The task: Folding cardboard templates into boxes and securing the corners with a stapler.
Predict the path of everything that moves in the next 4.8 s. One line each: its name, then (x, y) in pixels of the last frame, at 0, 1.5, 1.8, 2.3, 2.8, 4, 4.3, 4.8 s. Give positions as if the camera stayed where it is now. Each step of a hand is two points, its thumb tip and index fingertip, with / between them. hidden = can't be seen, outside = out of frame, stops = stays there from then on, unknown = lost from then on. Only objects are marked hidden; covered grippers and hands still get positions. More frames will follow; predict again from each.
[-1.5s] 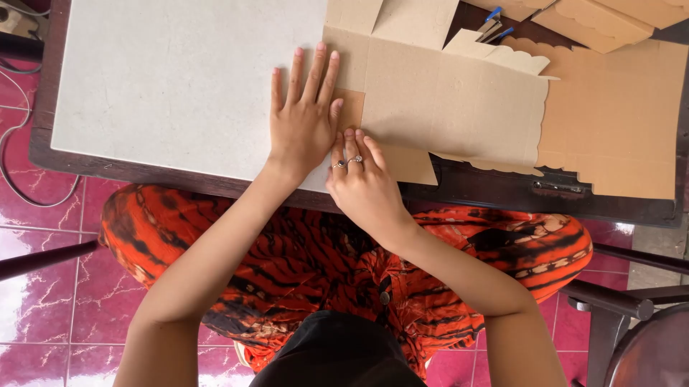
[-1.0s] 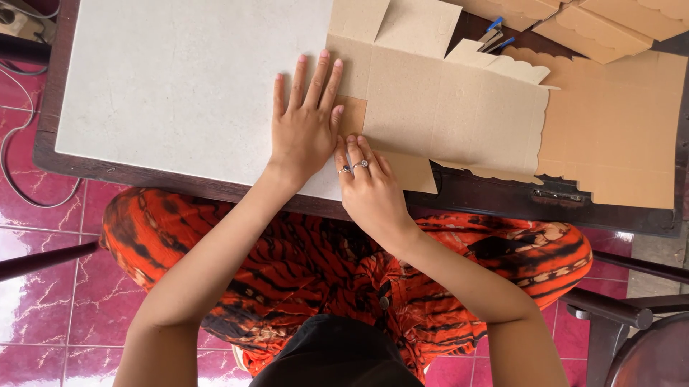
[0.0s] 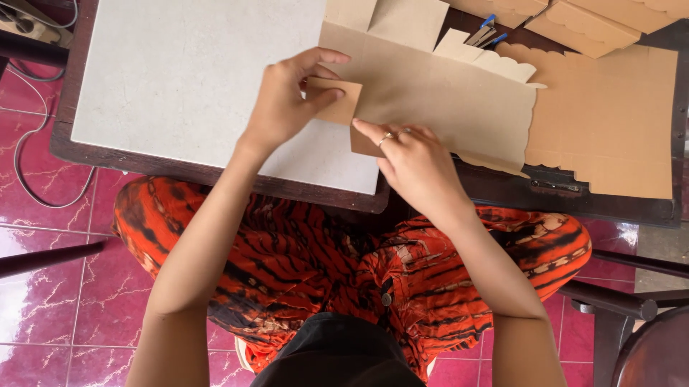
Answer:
scalloped cardboard box template: (418, 99) (347, 58) (323, 63) (305, 76) (288, 83) (269, 107) (256, 103) (258, 101)
left hand: (340, 93)/(348, 61) (315, 76)/(325, 81) (291, 82)/(301, 85) (275, 154)/(313, 112) (349, 156)/(327, 109) (374, 150)/(380, 106) (368, 124)/(363, 79) (371, 122)/(369, 78)
right hand: (387, 156)/(359, 121) (406, 121)/(400, 102) (447, 105)/(455, 71) (438, 102)/(431, 76) (428, 92)/(423, 78) (400, 103)/(407, 74) (385, 118)/(399, 68) (382, 120)/(399, 62)

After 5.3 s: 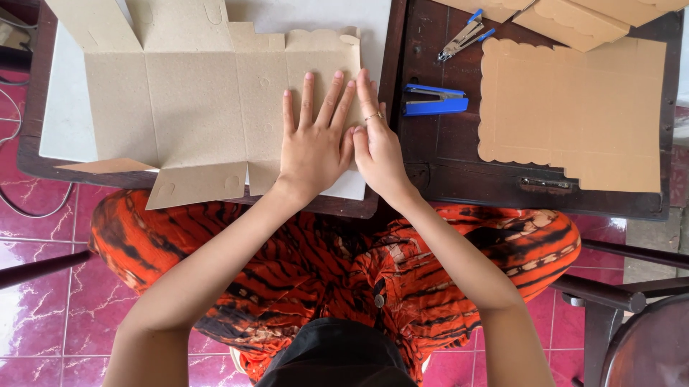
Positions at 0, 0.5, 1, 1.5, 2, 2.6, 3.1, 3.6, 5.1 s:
scalloped cardboard box template: (237, 108) (238, 105) (231, 113) (235, 95) stops
left hand: (356, 129)/(353, 83) (352, 125)/(352, 80) (332, 134)/(318, 89) (359, 80)/(354, 35) (358, 72)/(357, 26) (356, 67)/(356, 25) (360, 62)/(364, 25) (355, 66)/(358, 30) (357, 73)/(353, 31)
right hand: (361, 131)/(363, 77) (371, 137)/(377, 69) (372, 125)/(375, 67) (370, 129)/(376, 73) (371, 137)/(377, 75) (367, 149)/(364, 99) (358, 140)/(357, 104) (342, 152)/(351, 120) (362, 74)/(359, 45)

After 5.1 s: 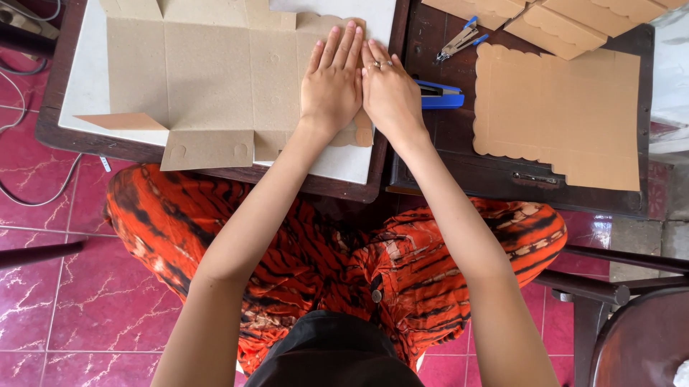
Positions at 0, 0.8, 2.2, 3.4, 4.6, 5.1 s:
scalloped cardboard box template: (248, 81) (248, 92) (291, 85) (302, 82) (308, 99) (311, 94)
left hand: (362, 69)/(359, 30) (358, 109)/(344, 64) (348, 126)/(340, 51) (348, 93)/(347, 45) (360, 119)/(363, 92) (285, 44)/(294, 12)
right hand: (366, 69)/(365, 43) (362, 133)/(364, 113) (422, 107)/(430, 74) (351, 98)/(349, 60) (360, 94)/(358, 59) (342, 112)/(347, 73)

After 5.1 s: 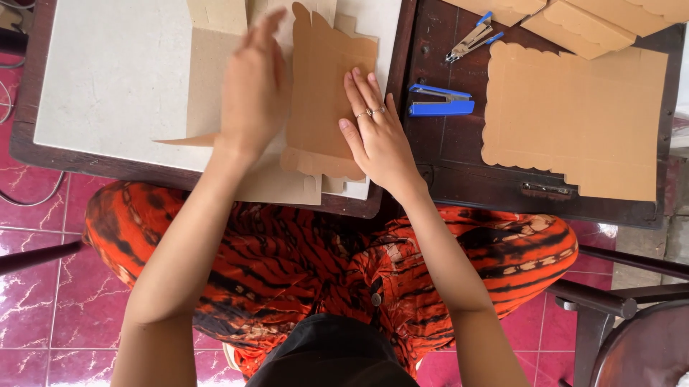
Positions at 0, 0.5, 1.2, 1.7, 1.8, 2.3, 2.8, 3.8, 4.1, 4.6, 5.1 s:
left hand: (277, 50)/(287, 14) (342, 100)/(337, 56) (343, 100)/(337, 54) (342, 99)/(337, 53) (342, 100)/(338, 54) (341, 100)/(338, 54) (343, 101)/(338, 55) (319, 69)/(290, 20) (303, 51)/(290, 15) (302, 53)/(281, 29) (289, 31)/(314, 19)
right hand: (341, 121)/(347, 79) (348, 139)/(356, 96) (367, 102)/(371, 69) (371, 120)/(376, 88) (374, 140)/(375, 106) (363, 182)/(368, 154) (363, 160)/(369, 134) (368, 119)/(382, 79) (371, 128)/(392, 75) (350, 143)/(363, 85) (349, 137)/(362, 80)

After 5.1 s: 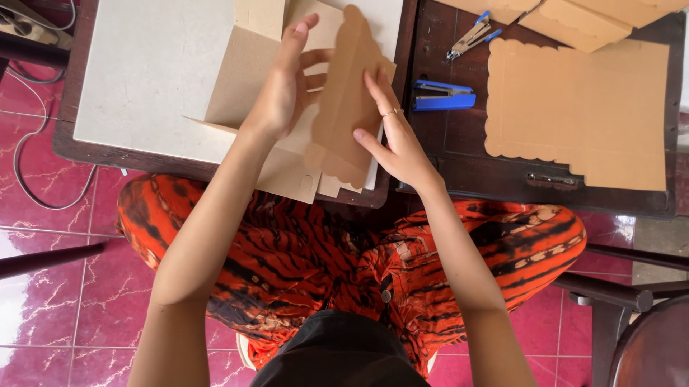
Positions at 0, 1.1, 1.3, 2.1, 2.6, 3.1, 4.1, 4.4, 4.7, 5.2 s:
scalloped cardboard box template: (323, 102) (337, 80) (337, 80) (348, 91) (372, 78) (412, 78) (414, 96) (411, 99) (408, 99) (410, 88)
left hand: (301, 27)/(323, 20) (300, 57)/(313, 44) (297, 51)/(302, 48) (318, 43)/(337, 35) (307, 104)/(294, 33) (327, 70)/(321, 33) (311, 53)/(294, 43) (308, 51)/(305, 41) (306, 63)/(306, 18) (339, 60)/(331, 20)
right hand: (357, 128)/(368, 75) (473, 90)/(495, 57) (477, 83)/(499, 48) (330, 168)/(317, 134) (376, 149)/(368, 139) (365, 112)/(364, 81) (325, 157)/(338, 80) (327, 144)/(339, 83) (339, 127)/(338, 86) (350, 120)/(342, 87)

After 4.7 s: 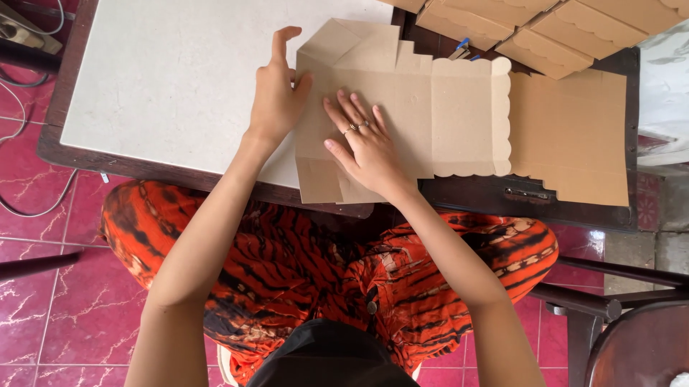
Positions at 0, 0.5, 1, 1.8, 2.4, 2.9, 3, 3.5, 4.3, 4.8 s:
scalloped cardboard box template: (394, 116) (395, 106) (399, 106) (382, 103) (387, 101) stops
left hand: (298, 79)/(299, 37) (329, 78)/(322, 40) (347, 89)/(329, 41) (352, 97)/(340, 57) (319, 65)/(323, 31) (335, 113)/(313, 71) (337, 122)/(314, 81) (340, 172)/(323, 136) (336, 119)/(321, 91) (321, 86)/(301, 48)
right hand: (328, 140)/(327, 102) (338, 134)/(331, 103) (340, 73)/(343, 39) (345, 89)/(350, 49) (340, 137)/(338, 99) (339, 137)/(340, 98) (340, 138)/(340, 97) (343, 138)/(341, 98) (343, 139)/(341, 100) (356, 127)/(361, 93)

